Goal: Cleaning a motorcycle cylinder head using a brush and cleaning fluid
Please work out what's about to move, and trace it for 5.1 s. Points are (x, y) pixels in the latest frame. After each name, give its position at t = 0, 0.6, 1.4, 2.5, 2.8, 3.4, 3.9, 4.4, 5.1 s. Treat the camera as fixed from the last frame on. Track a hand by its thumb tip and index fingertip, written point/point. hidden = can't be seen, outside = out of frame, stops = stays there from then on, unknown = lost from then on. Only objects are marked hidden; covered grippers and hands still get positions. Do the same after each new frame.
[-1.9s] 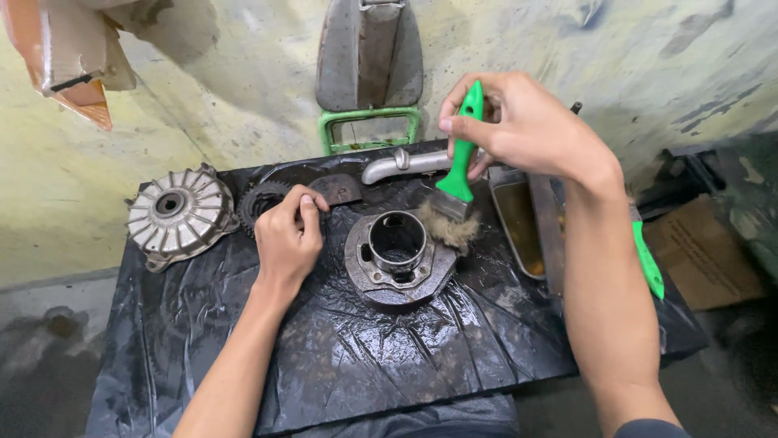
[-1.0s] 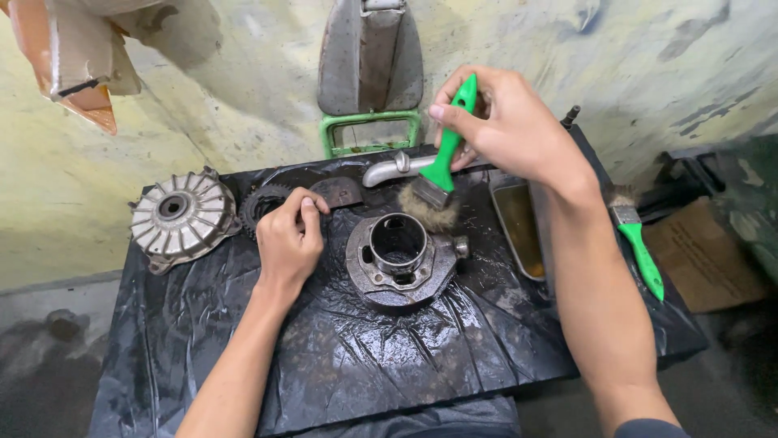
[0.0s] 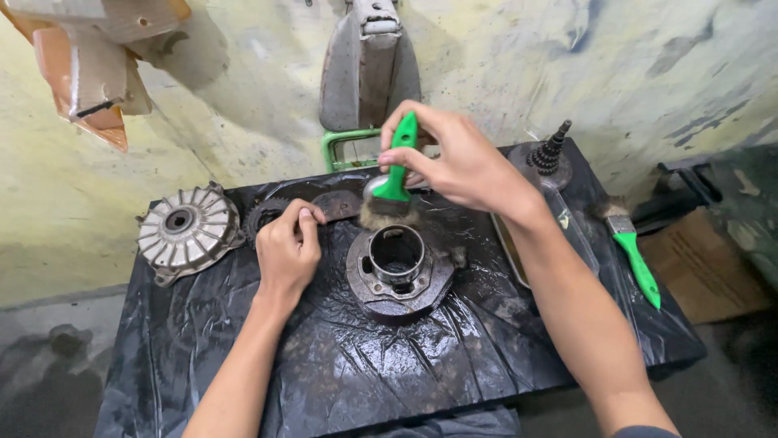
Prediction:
green-handled paintbrush: (396, 178) (358, 240) (419, 282) (446, 273) (453, 241) (454, 227) (447, 184) (450, 218) (442, 172)
right hand: (383, 156)/(381, 141) (357, 227)/(355, 219) (439, 277)/(438, 268) (454, 274)/(456, 264) (473, 215)/(479, 214) (452, 200)/(469, 198) (440, 144)/(445, 143) (443, 213)/(442, 206) (416, 149)/(430, 143)

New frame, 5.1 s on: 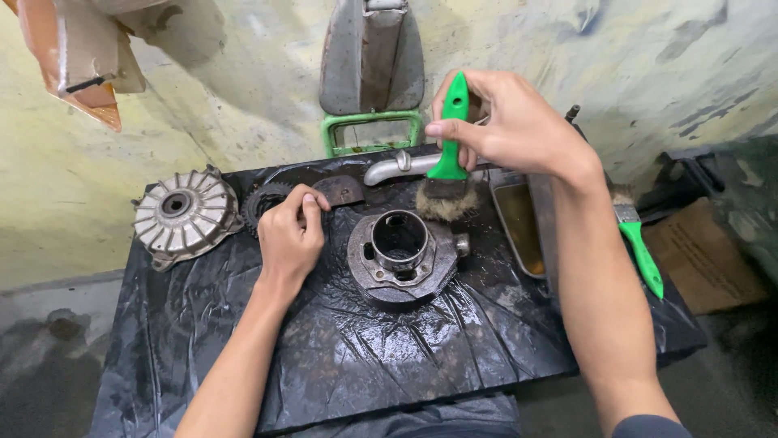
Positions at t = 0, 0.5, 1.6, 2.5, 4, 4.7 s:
green-handled paintbrush: (450, 155) (452, 160) (472, 215) (450, 225) (466, 212) (439, 168)
right hand: (424, 131)/(438, 124) (423, 135)/(439, 129) (445, 207)/(462, 200) (424, 219)/(427, 206) (440, 207)/(443, 195) (424, 155)/(429, 139)

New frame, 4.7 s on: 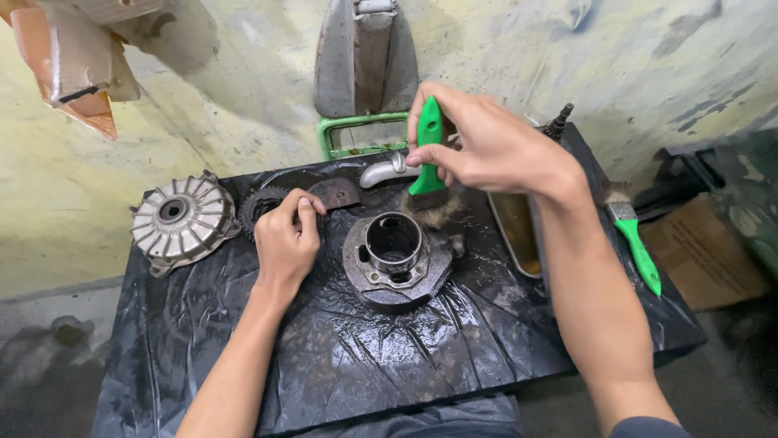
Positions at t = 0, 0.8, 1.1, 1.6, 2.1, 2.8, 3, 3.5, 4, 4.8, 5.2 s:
green-handled paintbrush: (429, 169) (356, 242) (351, 215) (355, 237) (455, 223) (446, 219) (457, 175) (460, 210) (454, 225) (451, 234) (455, 184)
right hand: (414, 156)/(418, 140) (345, 230)/(341, 216) (340, 203)/(344, 191) (340, 221)/(340, 211) (428, 203)/(427, 200) (424, 203)/(423, 203) (429, 156)/(434, 152) (433, 198)/(419, 198) (424, 215)/(414, 215) (419, 229)/(418, 224) (430, 170)/(428, 161)

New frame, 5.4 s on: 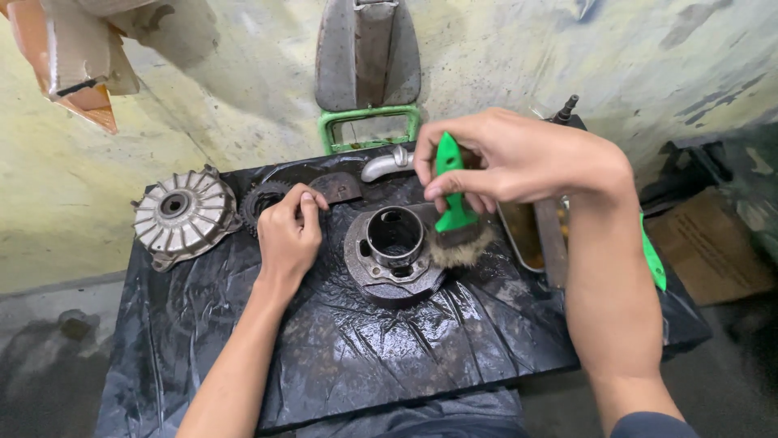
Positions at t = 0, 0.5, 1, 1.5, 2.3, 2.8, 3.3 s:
green-handled paintbrush: (455, 206) (443, 168) (442, 204) (445, 198) (354, 185) (347, 209) (357, 242)
right hand: (428, 196)/(430, 189) (417, 147)/(427, 139) (409, 183)/(418, 175) (415, 182)/(422, 171) (339, 169)/(344, 168) (333, 201)/(334, 184) (351, 223)/(347, 218)

